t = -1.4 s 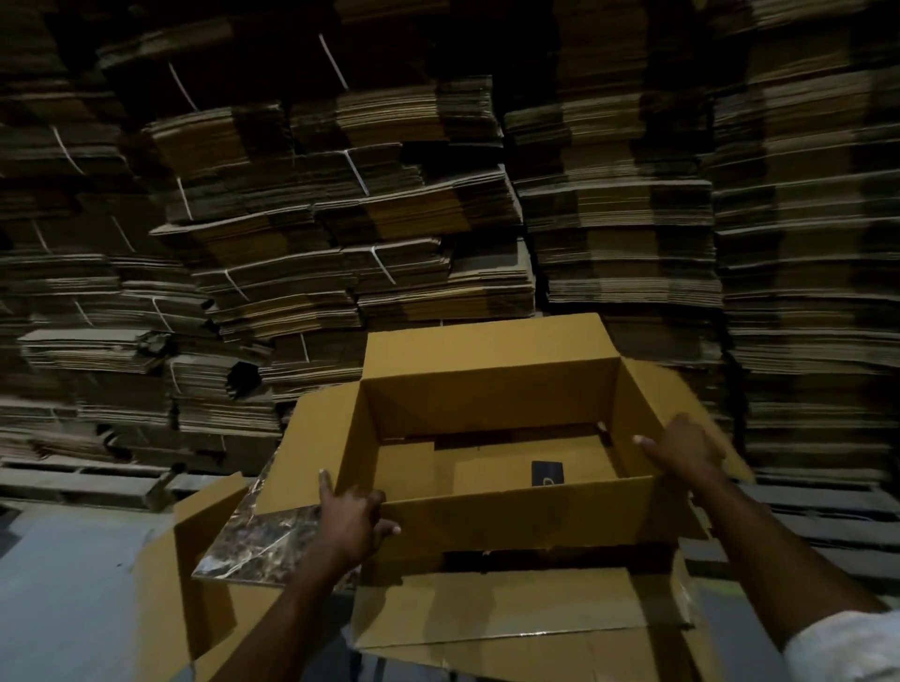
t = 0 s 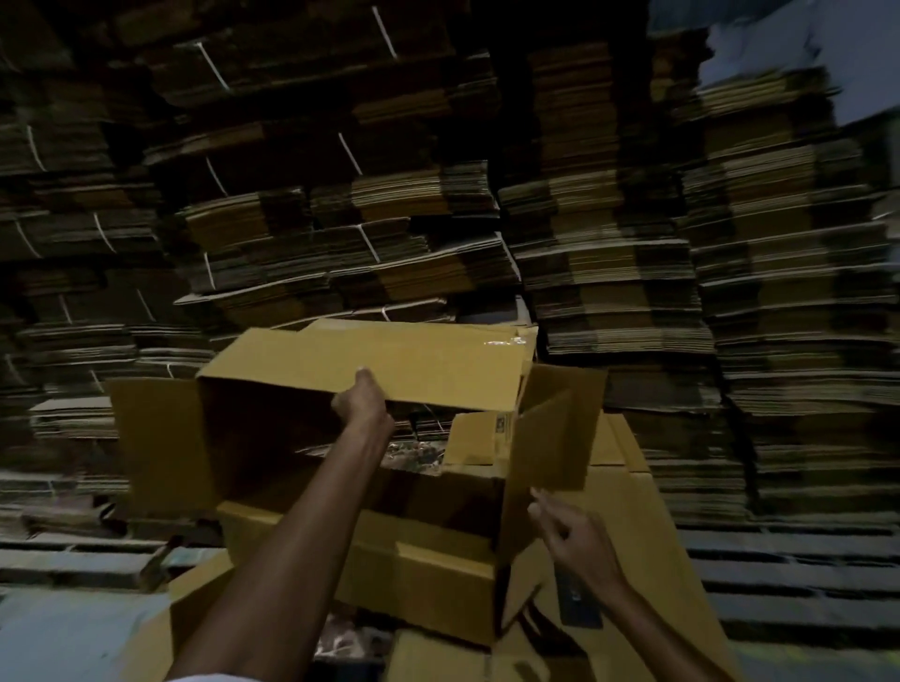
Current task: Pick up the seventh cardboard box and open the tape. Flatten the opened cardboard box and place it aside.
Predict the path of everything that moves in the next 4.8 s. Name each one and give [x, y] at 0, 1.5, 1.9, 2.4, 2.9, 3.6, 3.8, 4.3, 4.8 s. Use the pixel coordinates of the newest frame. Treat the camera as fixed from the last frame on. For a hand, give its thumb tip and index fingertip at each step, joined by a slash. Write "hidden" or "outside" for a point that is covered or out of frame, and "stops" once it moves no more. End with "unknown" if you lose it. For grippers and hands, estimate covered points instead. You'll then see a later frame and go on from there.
Crompton cardboard box: [373, 457] [543, 495] [516, 432] [539, 406] [539, 520] [544, 546] [544, 543] stops
left hand: [372, 368]/[365, 383] outside/[332, 577] [457, 666]/[449, 648] [439, 643]/[446, 603] [435, 679]/[466, 654] outside/[463, 681] outside/[461, 672] outside outside
right hand: [533, 506]/[529, 494] [655, 630]/[655, 590] [734, 498]/[697, 485] [800, 564]/[747, 575] [697, 655]/[688, 664] outside outside outside outside

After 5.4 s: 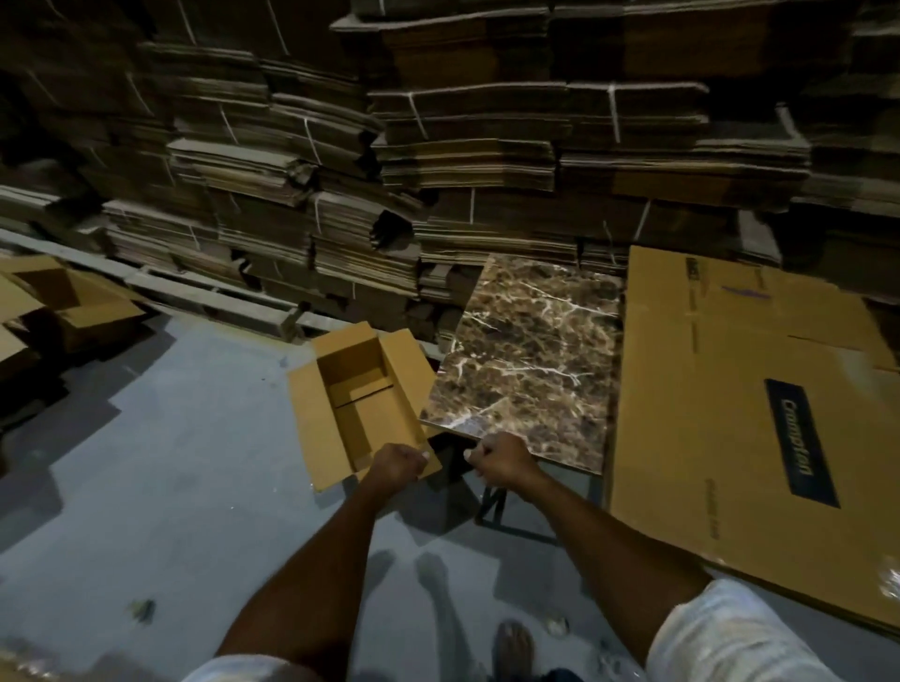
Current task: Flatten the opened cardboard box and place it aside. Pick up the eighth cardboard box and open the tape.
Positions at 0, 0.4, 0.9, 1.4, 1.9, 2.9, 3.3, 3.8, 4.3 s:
Crompton cardboard box with taped bottom: [363, 402] [363, 402] [363, 402] [363, 401] [323, 357] [528, 173] [742, 233] outside [866, 300]
left hand: [426, 460]/[422, 474] [356, 422]/[352, 432] [340, 432]/[337, 430] [338, 472]/[347, 463] [314, 392]/[302, 386] [465, 263]/[439, 252] [657, 335]/[644, 315] outside [853, 404]/[878, 422]
right hand: [468, 453]/[478, 471] [381, 420]/[384, 422] [359, 440]/[365, 436] [389, 463]/[389, 453] [323, 379]/[325, 372] [485, 235]/[490, 229] [710, 341]/[716, 308] outside outside

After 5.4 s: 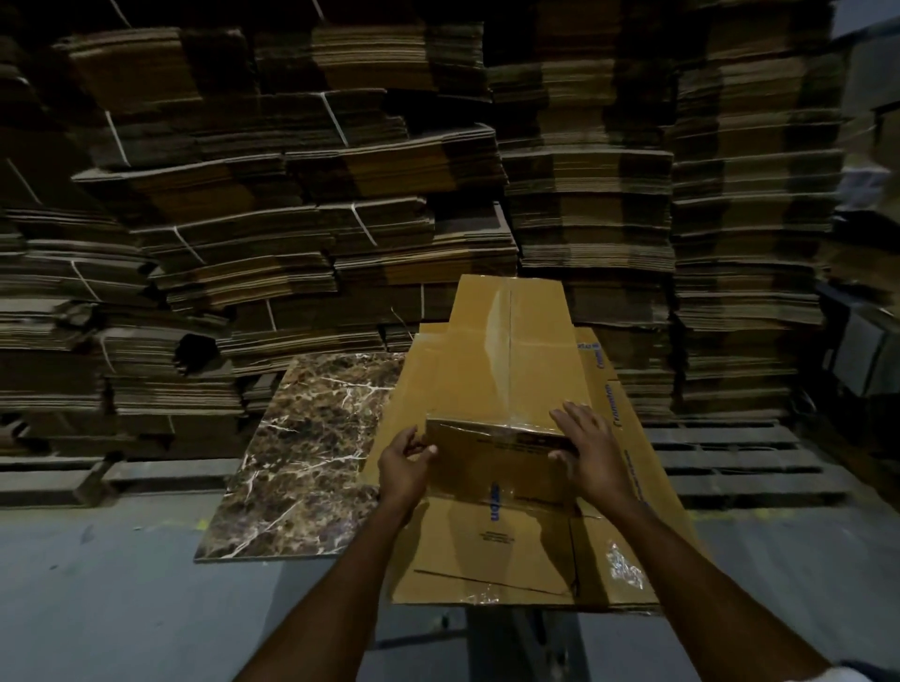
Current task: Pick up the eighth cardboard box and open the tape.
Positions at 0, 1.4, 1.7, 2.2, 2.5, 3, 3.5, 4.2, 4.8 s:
Crompton cardboard box with taped bottom: [506, 401] [536, 390] [535, 392] [536, 392] [535, 392] [536, 390] [527, 389] stops
left hand: [433, 449]/[418, 429] [461, 417]/[468, 422] [465, 422]/[471, 426] [464, 427]/[472, 427] [463, 431]/[471, 439] [461, 444]/[469, 445] [453, 443]/[461, 442] [462, 433]/[469, 428] [461, 432]/[471, 428]
right hand: [554, 454]/[557, 410] [547, 465]/[570, 401] [549, 467]/[571, 402] [546, 466]/[573, 402] [543, 466]/[570, 405] [541, 467]/[570, 409] [548, 474]/[571, 415] stops

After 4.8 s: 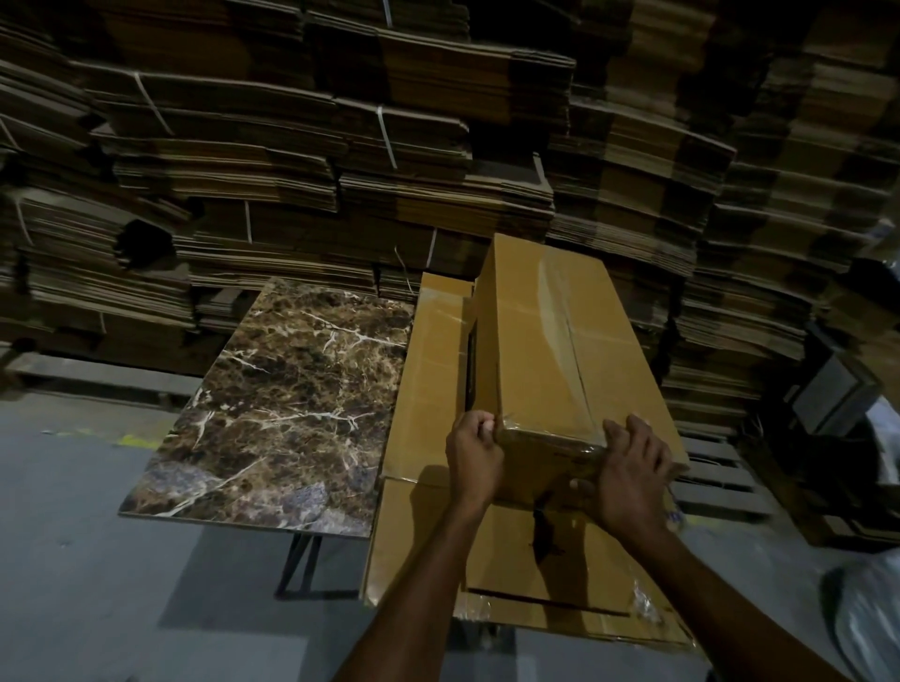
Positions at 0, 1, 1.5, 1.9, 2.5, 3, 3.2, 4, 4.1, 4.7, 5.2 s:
Crompton cardboard box with taped bottom: [567, 382] [569, 384] [564, 385] [571, 390] [583, 393] [607, 396] [614, 400] [589, 403] stops
clear packing tape strip: [565, 363] [565, 363] [548, 418] [556, 428] [588, 449] [574, 425] [577, 427] [594, 433] [594, 432] [593, 411] [582, 406]
left hand: [481, 423]/[495, 422] [484, 420]/[493, 426] [474, 432]/[484, 444] [491, 461]/[505, 462] [634, 525]/[666, 519] [607, 490]/[601, 470] [551, 469]/[558, 433] [538, 476]/[556, 428] [535, 471]/[557, 424] [573, 493]/[574, 484] [563, 485]/[572, 488]
right hand: [571, 486]/[611, 428] [574, 488]/[609, 431] [578, 491]/[609, 432] [563, 479]/[609, 426] [566, 477]/[606, 443] [592, 444]/[577, 428] [588, 438]/[583, 433] [608, 456]/[600, 475] [604, 449]/[599, 472] [615, 440]/[595, 458] [602, 436]/[586, 457]

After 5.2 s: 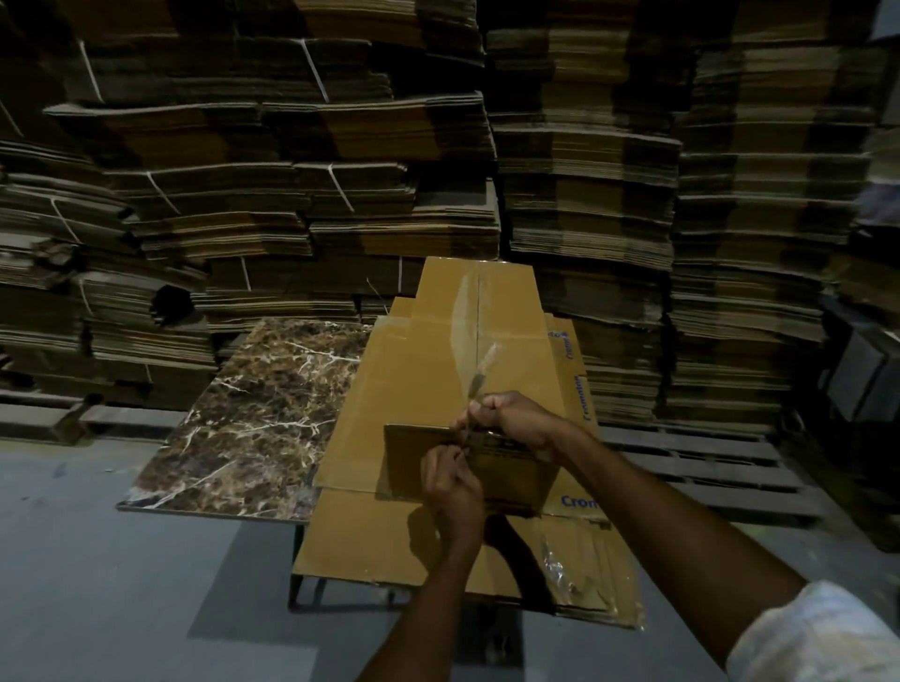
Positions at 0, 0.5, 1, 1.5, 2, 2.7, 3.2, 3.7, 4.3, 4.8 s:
clear packing tape strip: [478, 387] [482, 397] [474, 410] [487, 412] [511, 396] [468, 393] [495, 395] [478, 401] [471, 401] [472, 412]
left hand: [450, 453]/[458, 456] [471, 461]/[479, 462] [463, 423]/[464, 434] [439, 416]/[434, 412] [444, 436]/[436, 434] [474, 431]/[457, 415] [478, 414]/[474, 417] [454, 405]/[449, 415] [450, 423]/[425, 373] [491, 468]/[495, 432]
right hand: [469, 404]/[461, 425] [475, 401]/[465, 422] [473, 442]/[462, 429] [480, 424]/[471, 429] [494, 398]/[484, 409] [467, 394]/[476, 419] [519, 400]/[505, 394] [541, 466]/[532, 452] [510, 465]/[498, 479] [505, 452]/[496, 479]

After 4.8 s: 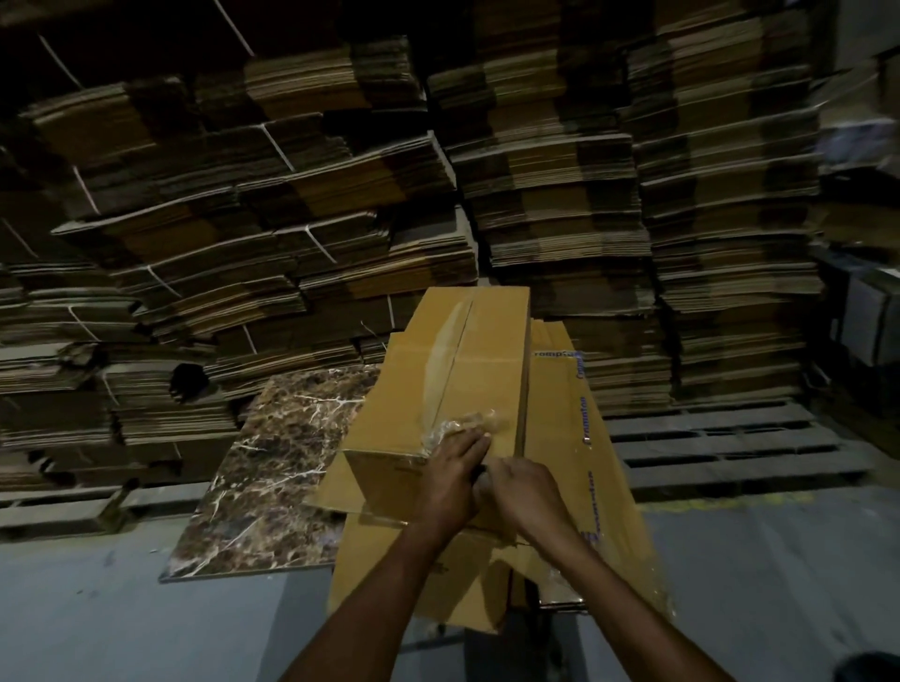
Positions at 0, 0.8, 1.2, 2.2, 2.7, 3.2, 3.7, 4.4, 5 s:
Crompton cardboard box with taped bottom: [450, 408] [459, 406] [448, 410] [442, 414] [429, 420] [424, 453] [404, 498] [477, 417] [469, 416]
clear packing tape strip: [457, 429] [418, 434] [437, 427] [377, 415] [391, 403] [404, 405] [425, 448] [396, 406] [232, 421]
left hand: [489, 479]/[488, 445] [422, 425]/[435, 431] [421, 403]/[426, 395] [360, 416]/[367, 414] [361, 382]/[392, 396] [378, 387]/[363, 377] [436, 452]/[423, 433] [398, 417]/[396, 423] [190, 430]/[186, 433]
right hand: [492, 461]/[489, 487] [534, 464]/[512, 455] [540, 448]/[523, 438] [522, 450]/[513, 425] [443, 454]/[475, 420] [578, 444]/[562, 434] [442, 548]/[454, 436] [466, 441]/[523, 397] [470, 438]/[510, 386]

